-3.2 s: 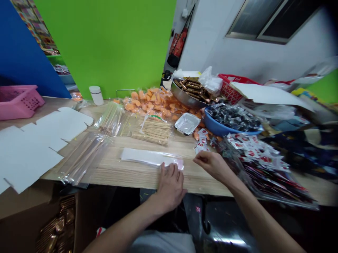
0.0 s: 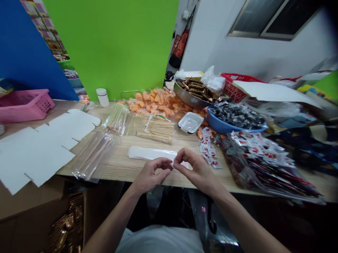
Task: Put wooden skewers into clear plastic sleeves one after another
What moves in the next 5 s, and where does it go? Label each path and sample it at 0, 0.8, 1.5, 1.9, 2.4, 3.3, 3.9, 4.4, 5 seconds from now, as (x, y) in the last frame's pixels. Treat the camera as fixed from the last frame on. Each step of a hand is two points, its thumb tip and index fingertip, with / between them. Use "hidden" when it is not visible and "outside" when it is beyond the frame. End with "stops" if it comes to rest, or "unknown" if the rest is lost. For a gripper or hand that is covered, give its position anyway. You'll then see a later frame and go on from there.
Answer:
small bunch of wooden skewers: hidden hidden (113, 217) (125, 204) (136, 209) (140, 219) (120, 199) (105, 177) (92, 156)
clear plastic sleeve: (154, 195) (151, 207) (117, 216) (126, 206) (139, 210) (143, 218) (123, 198) (93, 152) (93, 157)
left hand: (171, 171)/(173, 165) (171, 176)/(176, 181) (126, 171)/(127, 168) (128, 168)/(128, 167) (146, 175)/(147, 179) (140, 182)/(142, 183) (128, 165)/(127, 161) (115, 142)/(113, 132) (172, 164)/(172, 160)
right hand: (175, 163)/(177, 164) (176, 170)/(172, 174) (130, 203)/(128, 210) (147, 203)/(146, 209) (149, 179)/(148, 178) (153, 183)/(148, 186) (156, 166)/(158, 167) (164, 135)/(162, 136) (182, 153)/(185, 156)

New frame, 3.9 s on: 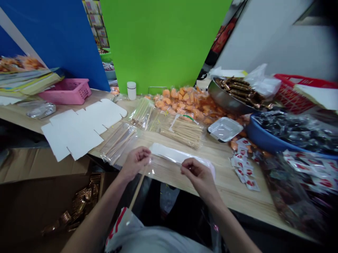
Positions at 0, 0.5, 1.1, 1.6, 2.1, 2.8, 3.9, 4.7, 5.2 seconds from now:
small bunch of wooden skewers: (138, 188) (127, 164) (117, 142) stops
clear plastic sleeve: (142, 188) (119, 139) (119, 143) stops
small bunch of wooden skewers: hidden hidden (200, 149) (217, 175) (224, 174) (190, 156) (191, 171) hidden hidden
clear plastic sleeve: (180, 157) (180, 157) (180, 157) (180, 157) (180, 157) (184, 158) (182, 174) (169, 213) hidden
left hand: (152, 158)/(151, 154) (140, 134)/(139, 123) (200, 168)/(199, 165) (222, 185)/(219, 186) (217, 203)/(213, 184) (173, 156)/(171, 156) (200, 175)/(197, 183) (196, 191)/(198, 196) (188, 191)/(193, 198)
right hand: (181, 166)/(182, 168) (189, 136)/(187, 137) (212, 159)/(214, 164) (236, 182)/(239, 190) (247, 180)/(254, 189) (207, 164)/(207, 170) (216, 170)/(212, 171) (207, 184)/(210, 183) (191, 185)/(186, 186)

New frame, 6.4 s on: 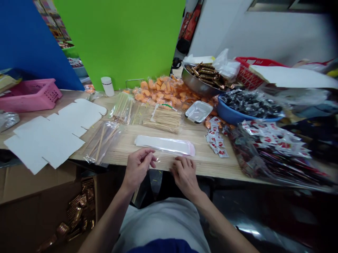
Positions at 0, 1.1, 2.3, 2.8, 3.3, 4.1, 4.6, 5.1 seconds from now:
small bunch of wooden skewers: (138, 188) (144, 182) (154, 177) (154, 177) (150, 185) (157, 202) (130, 183) hidden
clear plastic sleeve: (141, 188) (147, 181) (156, 178) (157, 178) (153, 185) (161, 200) (135, 180) hidden
left hand: (155, 154)/(157, 153) (156, 152)/(157, 151) (164, 151)/(164, 150) (166, 149)/(165, 148) (162, 152)/(163, 154) (157, 158)/(158, 161) (145, 152)/(144, 143) (115, 134)/(104, 122)
right hand: (173, 167)/(173, 165) (213, 168)/(213, 172) (223, 193)/(216, 194) (225, 184)/(229, 197) (166, 155)/(167, 160) (170, 160)/(166, 162) (166, 151)/(168, 152) (173, 120)/(173, 122)

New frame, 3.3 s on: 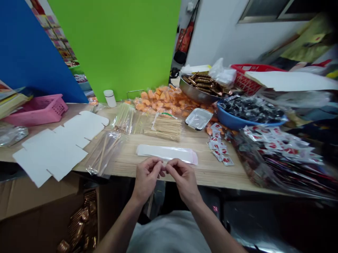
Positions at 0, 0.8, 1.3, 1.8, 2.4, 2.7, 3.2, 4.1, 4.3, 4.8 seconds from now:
small bunch of wooden skewers: (151, 198) (159, 217) (131, 195) hidden hidden hidden hidden hidden hidden hidden
clear plastic sleeve: (155, 198) (163, 215) (136, 193) hidden hidden hidden hidden hidden hidden hidden
small bunch of wooden skewers: hidden hidden hidden hidden hidden hidden hidden (165, 127) (168, 145) (180, 162)
bundle of sleeved skewers: (104, 153) (104, 153) (104, 153) (104, 153) (97, 146) (122, 110) (127, 117) stops
left hand: (163, 163)/(164, 164) (157, 168)/(159, 172) (146, 162)/(145, 153) (116, 145)/(106, 133) (100, 142)/(102, 137) (122, 111)/(119, 104) (132, 116)/(123, 106) (164, 142)/(166, 146) (165, 137)/(165, 139) (175, 151)/(176, 155)
right hand: (166, 165)/(168, 170) (171, 170)/(167, 173) (167, 161)/(169, 161) (173, 129)/(173, 130) (174, 133)/(174, 135) (176, 126)/(176, 128) (169, 126)/(167, 128) (177, 130)/(177, 135) (176, 149)/(181, 155) (195, 154)/(191, 160)

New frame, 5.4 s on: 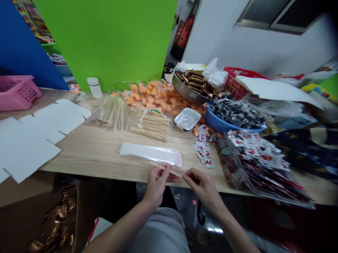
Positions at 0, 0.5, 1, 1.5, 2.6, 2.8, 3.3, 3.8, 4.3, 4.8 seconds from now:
small bunch of wooden skewers: (169, 171) (190, 160) (160, 151) (156, 151) (169, 163) (167, 165) (161, 169) (157, 181) (159, 174) (156, 175)
clear plastic sleeve: (151, 153) (151, 153) (147, 152) (152, 154) (145, 172) (146, 177) (146, 193) (153, 191) (154, 189) (154, 186)
left hand: (170, 166)/(173, 169) (186, 188)/(182, 169) (187, 191)/(184, 172) (135, 152)/(136, 154) (163, 168)/(161, 177) (167, 169)/(165, 179) (164, 166)/(164, 175) (164, 178)/(167, 170) (161, 182)/(164, 163) (161, 178)/(162, 159)
right hand: (184, 174)/(187, 181) (204, 161)/(209, 166) (171, 154)/(169, 152) (169, 153)/(172, 158) (186, 147)/(177, 142) (169, 159)/(161, 151) (166, 168)/(165, 164) (167, 165)/(167, 161) (171, 165)/(167, 158) (169, 163)/(163, 151)

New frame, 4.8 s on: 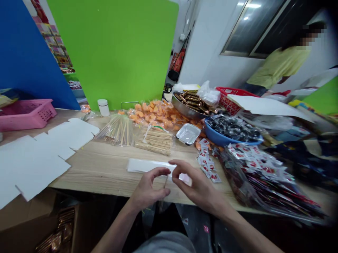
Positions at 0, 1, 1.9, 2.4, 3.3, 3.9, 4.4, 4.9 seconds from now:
small bunch of wooden skewers: (164, 188) (162, 196) hidden hidden (154, 200) (162, 204) (156, 219) (154, 224)
clear plastic sleeve: (163, 200) (162, 200) (157, 214) (182, 218) (159, 203) (165, 204) (159, 217) (158, 222)
left hand: (169, 192)/(169, 172) (172, 171)/(174, 176) (175, 184)/(180, 192) (182, 209)/(184, 222) (164, 173)/(162, 173) (167, 175)/(167, 174) (157, 178)/(158, 178) (153, 177)/(156, 181)
right hand: (177, 176)/(171, 163) (176, 171)/(172, 154) (179, 183)/(177, 182) (189, 207)/(184, 210) (224, 197)/(219, 198) (169, 172)/(169, 178) (165, 178)/(164, 179) (165, 180)/(162, 181)

